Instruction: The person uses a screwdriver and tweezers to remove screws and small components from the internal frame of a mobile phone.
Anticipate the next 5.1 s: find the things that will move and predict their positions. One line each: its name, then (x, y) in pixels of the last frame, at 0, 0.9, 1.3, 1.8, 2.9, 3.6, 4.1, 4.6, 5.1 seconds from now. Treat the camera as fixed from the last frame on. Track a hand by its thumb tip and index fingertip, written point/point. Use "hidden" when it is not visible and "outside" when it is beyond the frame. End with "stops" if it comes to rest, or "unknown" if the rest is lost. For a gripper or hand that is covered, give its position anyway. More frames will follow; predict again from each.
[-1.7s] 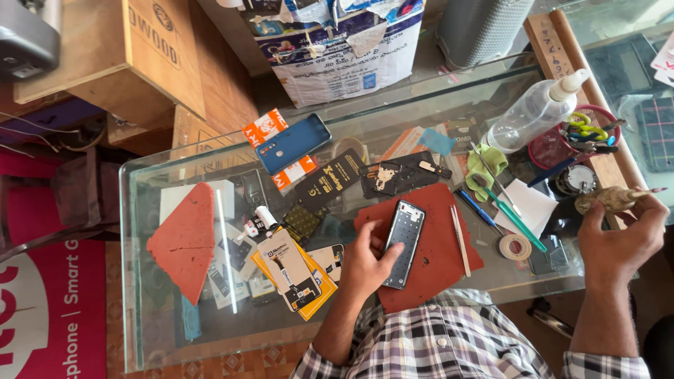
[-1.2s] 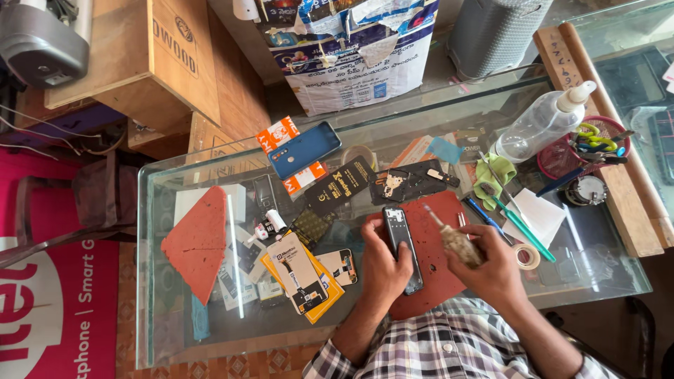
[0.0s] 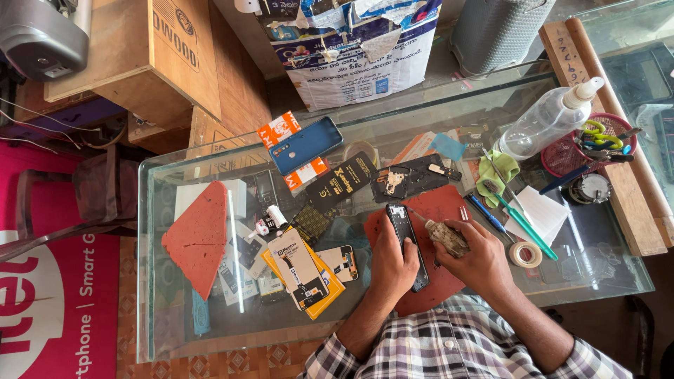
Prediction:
grimy needle-tip squeeze bottle: (447, 238) (481, 295) (491, 307) (489, 304) (627, 214) (610, 213) stops
metal tweezers: (463, 215) (463, 215) (463, 215) (463, 215) (463, 215) (439, 199) (421, 195) (420, 193) (441, 214)
right hand: (438, 247)/(448, 223) (472, 308)/(476, 278) (483, 321)/(485, 288) (480, 318)/(484, 287) (607, 218)/(655, 216) (454, 223)/(446, 208) (436, 229)/(420, 210) (434, 224)/(421, 215) (446, 269)/(432, 260)

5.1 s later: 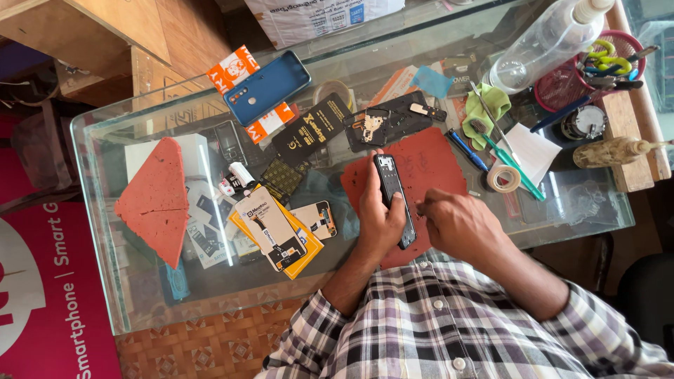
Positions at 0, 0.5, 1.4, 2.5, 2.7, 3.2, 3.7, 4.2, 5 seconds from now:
metal tweezers: (434, 178) (458, 198) (461, 196) (447, 178) (429, 180) (426, 184) (431, 193) (438, 176) (446, 173)
right hand: (432, 219)/(417, 210) (471, 202)/(448, 182) (450, 194)/(452, 184) (416, 167)/(419, 161) (414, 172)/(414, 163) (406, 171)/(406, 161) (417, 183)/(402, 166) (418, 167)/(415, 147) (424, 162)/(426, 158)

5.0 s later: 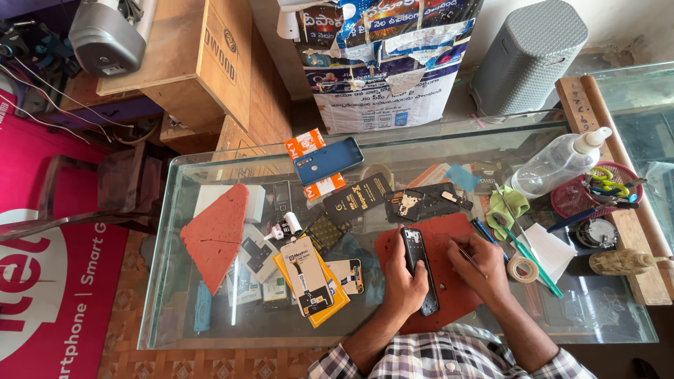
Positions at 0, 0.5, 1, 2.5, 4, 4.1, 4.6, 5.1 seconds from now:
metal tweezers: (470, 260) (453, 259) (452, 262) (452, 273) (456, 261) (457, 265) (452, 263) (452, 264)
right hand: (450, 246)/(452, 244) (429, 241)/(429, 237) (429, 246)/(430, 240) (431, 254)/(432, 248) (431, 244)/(436, 242) (430, 245)/(435, 246) (428, 241)/(431, 238) (429, 241)/(433, 240)

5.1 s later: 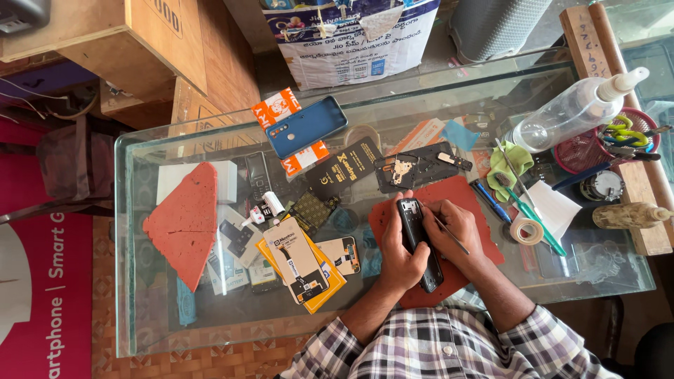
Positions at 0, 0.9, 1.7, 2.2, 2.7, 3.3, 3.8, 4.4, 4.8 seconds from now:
metal tweezers: (450, 234) (447, 235) (450, 236) (451, 237) (467, 281) (478, 317) (473, 313) (461, 275) (458, 259)
right hand: (424, 212)/(429, 210) (421, 214)/(428, 212) (422, 215)/(428, 216) (423, 218)/(429, 217) (437, 260)/(442, 257) (445, 288)/(453, 288) (442, 285)/(453, 285) (437, 258)/(439, 251) (434, 241)/(436, 234)

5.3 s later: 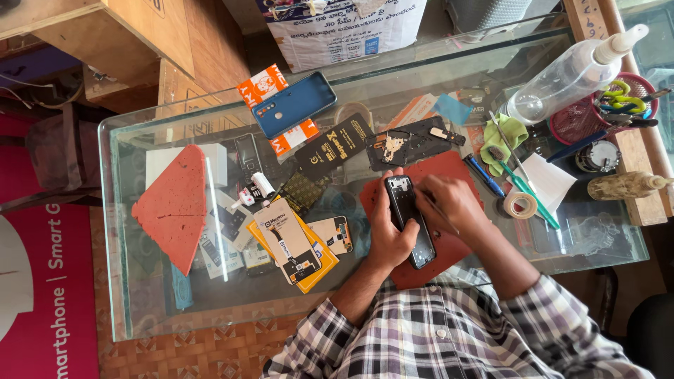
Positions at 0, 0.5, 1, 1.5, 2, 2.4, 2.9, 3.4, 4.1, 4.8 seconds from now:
metal tweezers: (440, 213) (440, 212) (437, 211) (435, 211) (437, 216) (439, 215) (441, 211) (441, 219) (452, 241) (469, 283)
right hand: (417, 199)/(420, 192) (417, 199)/(420, 192) (413, 191)/(420, 189) (412, 191)/(418, 188) (415, 199)/(423, 197) (414, 196)/(421, 192) (412, 193)/(418, 189) (417, 206)/(423, 201) (427, 225)/(433, 224) (438, 261)/(443, 257)

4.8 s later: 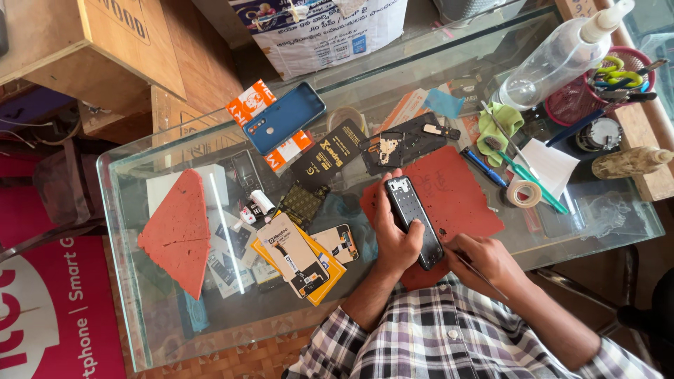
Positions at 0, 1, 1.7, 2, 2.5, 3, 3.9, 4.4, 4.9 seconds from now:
metal tweezers: (481, 276) (443, 211) (462, 242) (465, 239) (463, 234) (437, 209) (436, 208) (468, 243) (467, 233)
right hand: (447, 256)/(452, 252) (417, 196)/(424, 192) (432, 225)/(436, 219) (433, 222)/(439, 219) (431, 217)/(436, 213) (403, 194)/(404, 187) (401, 195)/(405, 189) (438, 233)/(445, 229) (434, 222)/(440, 220)

